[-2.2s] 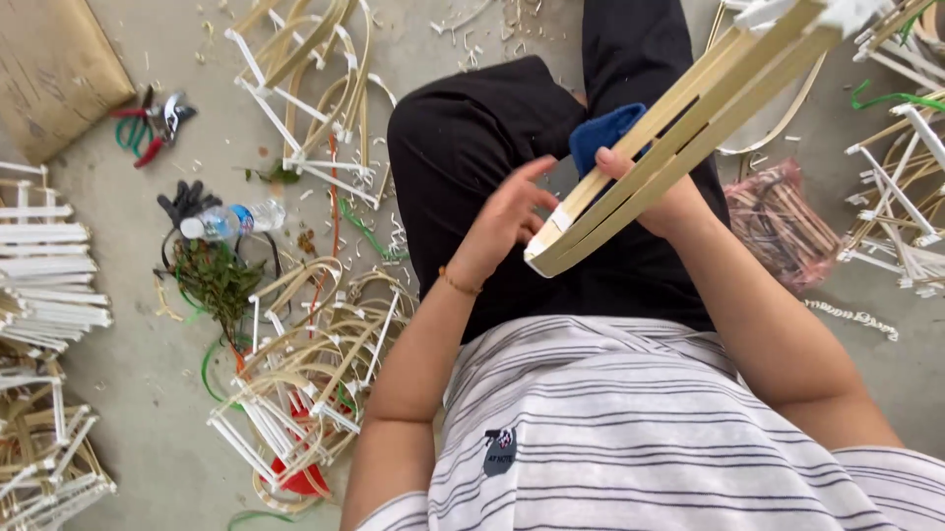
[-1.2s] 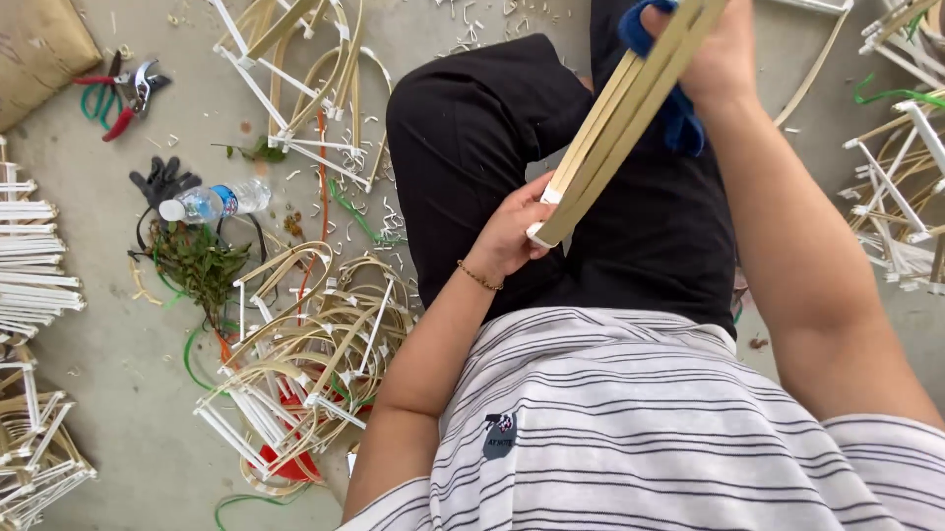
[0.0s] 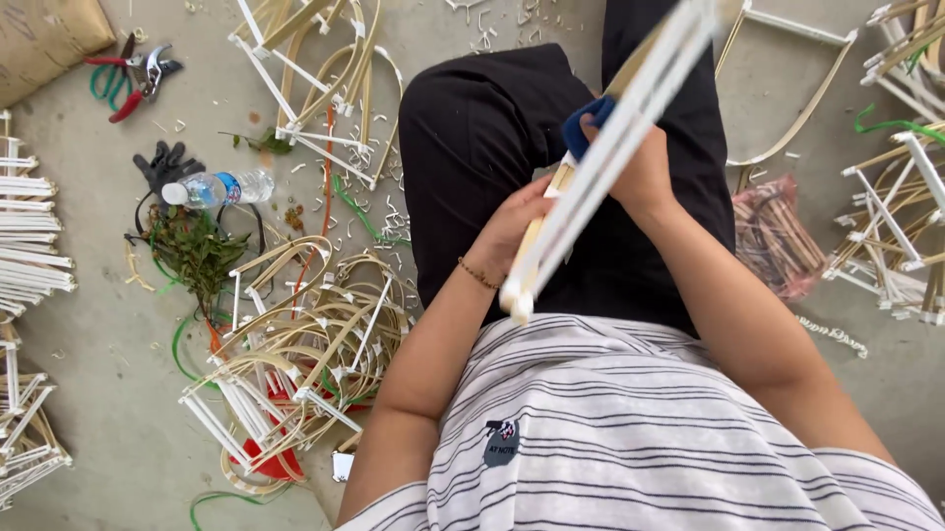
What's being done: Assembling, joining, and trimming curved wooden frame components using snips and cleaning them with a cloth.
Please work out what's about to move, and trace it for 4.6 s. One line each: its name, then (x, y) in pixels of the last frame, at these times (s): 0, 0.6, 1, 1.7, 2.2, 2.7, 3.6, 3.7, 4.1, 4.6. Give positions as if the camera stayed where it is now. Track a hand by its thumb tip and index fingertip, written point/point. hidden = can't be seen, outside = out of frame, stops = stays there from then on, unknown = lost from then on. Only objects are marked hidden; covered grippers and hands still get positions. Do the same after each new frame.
curved bamboo frame with white crossbar: (613, 155) (555, 171) outside stops
curved bamboo frame with white crossbar: (780, 86) (780, 86) (780, 86) (780, 86) (827, 25) (721, 111) (738, 143) (712, 129) (637, 146) (617, 182)
blue cloth: (588, 127) (680, 143) (742, 262) (728, 247) stops
left hand: (558, 199)/(573, 179) (526, 177)/(533, 146) (348, 94)/(358, 105) (484, 123)/(448, 75) (529, 144)/(532, 132) (542, 128)/(529, 66) (541, 186)/(535, 130) (537, 190)/(534, 125) (525, 173)/(512, 128) (495, 99)/(505, 94)
right hand: (579, 123)/(592, 102) (696, 94)/(697, 106) (733, 233)/(752, 223) (694, 172)/(695, 167) (919, 64)/(937, 37) (726, 178)/(721, 145) (712, 166)/(694, 141) (703, 170)/(680, 153) (698, 172)/(685, 142) (663, 265)/(677, 213)

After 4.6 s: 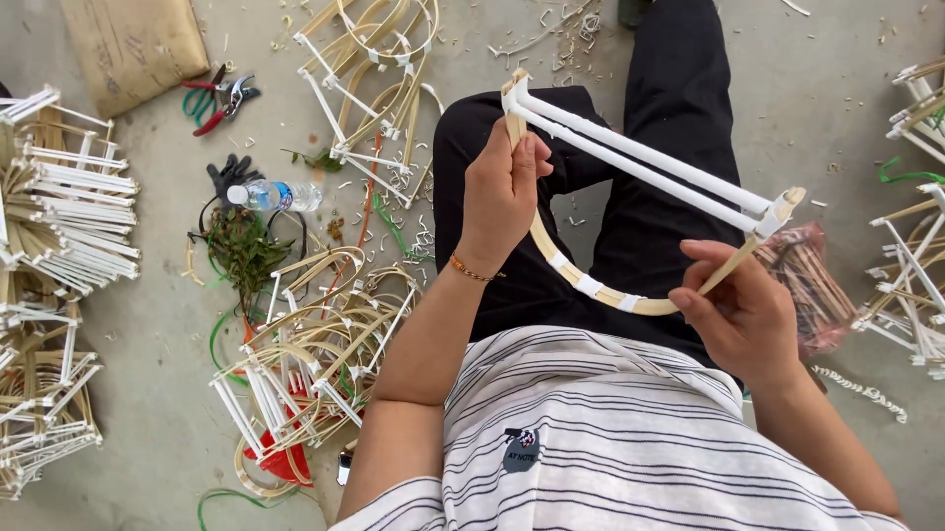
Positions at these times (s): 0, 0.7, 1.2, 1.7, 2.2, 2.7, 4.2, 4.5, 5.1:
curved bamboo frame with white crossbar: (635, 214) (623, 213) (646, 137) (614, 136) (742, 173) (691, 149) (723, 162) (717, 164) (640, 170)
blue cloth: (757, 291) (757, 291) (757, 291) (753, 255) (682, 174) (720, 112) (769, 71) (738, 120) (635, 203)
left hand: (527, 137)/(537, 133) (528, 137)/(545, 109) (585, 191)/(586, 162) (602, 218)/(618, 196) (613, 236)/(630, 205) (599, 246)/(623, 218) (605, 242)/(625, 215) (599, 245)/(619, 220) (591, 226)/(602, 203)
right hand: (678, 293)/(692, 245) (671, 295)/(693, 249) (829, 203)/(823, 197) (751, 256)/(758, 255) (667, 137)/(709, 127) (699, 93)/(754, 68) (756, 70)/(771, 71) (717, 100)/(742, 77) (622, 174)/(622, 163)

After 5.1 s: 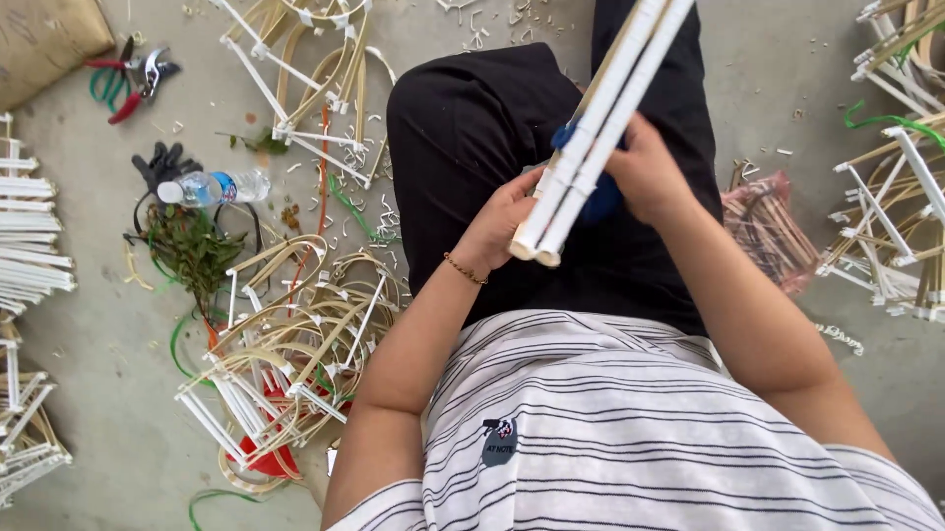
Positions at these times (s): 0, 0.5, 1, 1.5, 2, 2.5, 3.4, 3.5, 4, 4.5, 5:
curved bamboo frame with white crossbar: (598, 133) (584, 139) (511, 192) (501, 152) (606, 158) (595, 156) (325, 157) (302, 161) (364, 171) (418, 237) (501, 289)
blue cloth: (594, 177) (611, 157) (593, 162) (743, 164) (741, 229) stops
red-handled snips: (692, 194) (692, 194) (692, 194) (692, 194) (692, 194) (692, 194) (692, 194) (692, 194) (692, 194) (751, 192) (731, 192)
left hand: (551, 196)/(561, 168) (555, 198)/(573, 188) (565, 200)/(574, 199) (543, 206)/(547, 209) (559, 220)/(571, 207) (500, 108)/(461, 41) outside/(412, 1) (425, 25)/(451, 46) (512, 111)/(530, 115) (529, 145)/(538, 151) (583, 201)/(599, 175)
right hand: (579, 138)/(579, 126) (588, 127)/(583, 125) (585, 137)/(590, 111) (757, 130)/(752, 157) (686, 124)/(684, 92) (663, 168)/(647, 162) (841, 189)/(846, 175) (757, 230)/(762, 226) (673, 240)/(695, 222) (784, 199)/(794, 179) (725, 236)/(737, 189)

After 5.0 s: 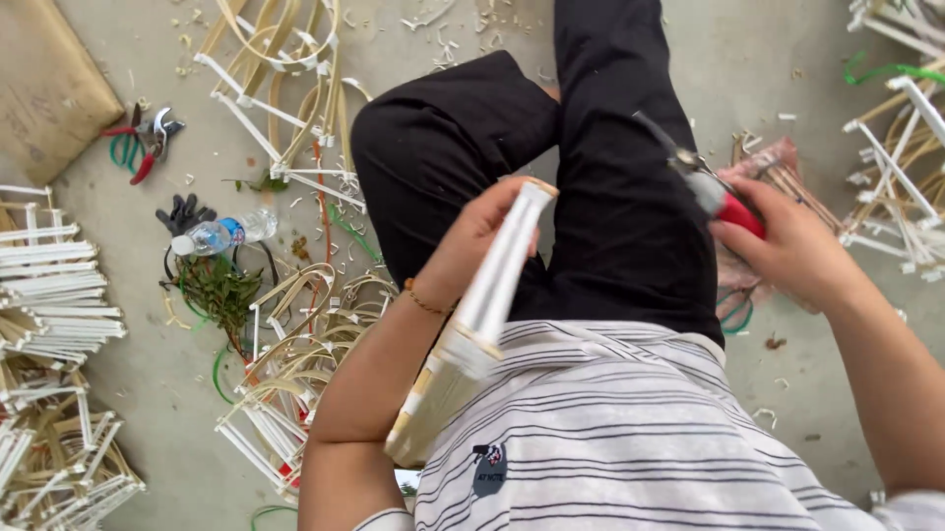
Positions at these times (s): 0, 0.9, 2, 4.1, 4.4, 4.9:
curved bamboo frame with white crossbar: (472, 317) (532, 351) (429, 24) stops
curved bamboo frame with white crossbar: hidden hidden hidden (800, 130) (665, 156) (677, 143)
red-handled snips: (709, 189) (649, 267) (772, 200) hidden hidden hidden
left hand: (536, 224)/(552, 195) (557, 215)/(576, 201) (183, 114)/(159, 102) (494, 137)/(537, 168) (497, 136)/(535, 135) (513, 130)/(519, 109)
right hand: (709, 236)/(721, 182) (646, 327)/(641, 240) (736, 234)/(750, 218) (886, 186)/(888, 162) (740, 245)/(718, 232) (666, 256)/(681, 209)

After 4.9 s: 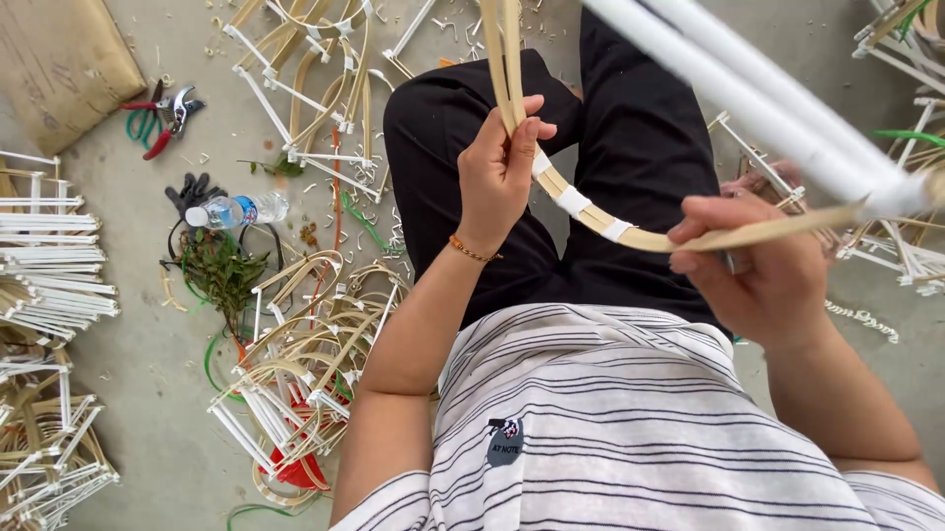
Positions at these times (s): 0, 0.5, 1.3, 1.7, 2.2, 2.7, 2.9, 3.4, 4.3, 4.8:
curved bamboo frame with white crossbar: (694, 140) (680, 119) (595, 151) (675, 146) (734, 217) (686, 156) (636, 151) (551, 171) (423, 209) (435, 224)
red-handled snips: hidden hidden hidden hidden hidden hidden hidden hidden (698, 226) (743, 253)
left hand: (532, 120)/(538, 100) (538, 146)/(539, 122) (532, 137)/(537, 140) (567, 173)/(553, 113) (674, 357)/(653, 304) (586, 205)/(579, 167) (526, 90)/(510, 47) (496, 82)/(500, 82) (512, 139)/(527, 166) (528, 148)/(542, 162)
right hand: (677, 252)/(696, 203) (668, 209)/(708, 159) (607, 269)/(630, 216) (728, 170)/(727, 133) (698, 184)/(672, 153) (692, 187)/(668, 176) (671, 220)/(672, 188) (678, 266)/(690, 236) (659, 247)/(728, 243) (730, 278)/(779, 261)

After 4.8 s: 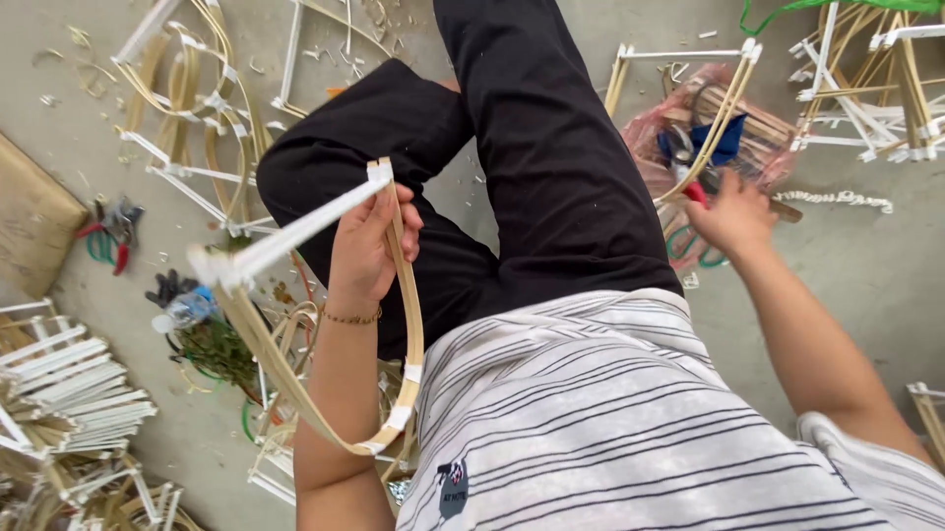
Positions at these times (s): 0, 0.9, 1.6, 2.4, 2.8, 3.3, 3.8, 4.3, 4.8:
curved bamboo frame with white crossbar: (317, 302) (314, 305) (406, 332) (449, 359) (480, 355) (430, 316) (427, 305) (450, 340) (452, 359)
red-handled snips: (691, 170) (757, 164) (650, 185) (574, 248) (571, 242) (566, 173) (509, 134) (579, 211) (568, 246)
left hand: (382, 188)/(405, 194) (394, 195)/(417, 202) (439, 221)/(460, 216) (456, 231)/(477, 205) (479, 224)/(496, 205) (433, 200)/(444, 182) (383, 255)/(398, 213) (435, 216)/(453, 211) (449, 230)/(461, 227)
right hand: (685, 202)/(732, 164) (744, 219)/(751, 208) (656, 234)/(656, 183) (589, 309)/(561, 227) (581, 295)/(559, 222) (567, 224)/(567, 198) (492, 216)/(479, 168) (582, 269)/(566, 217) (580, 271)/(579, 233)

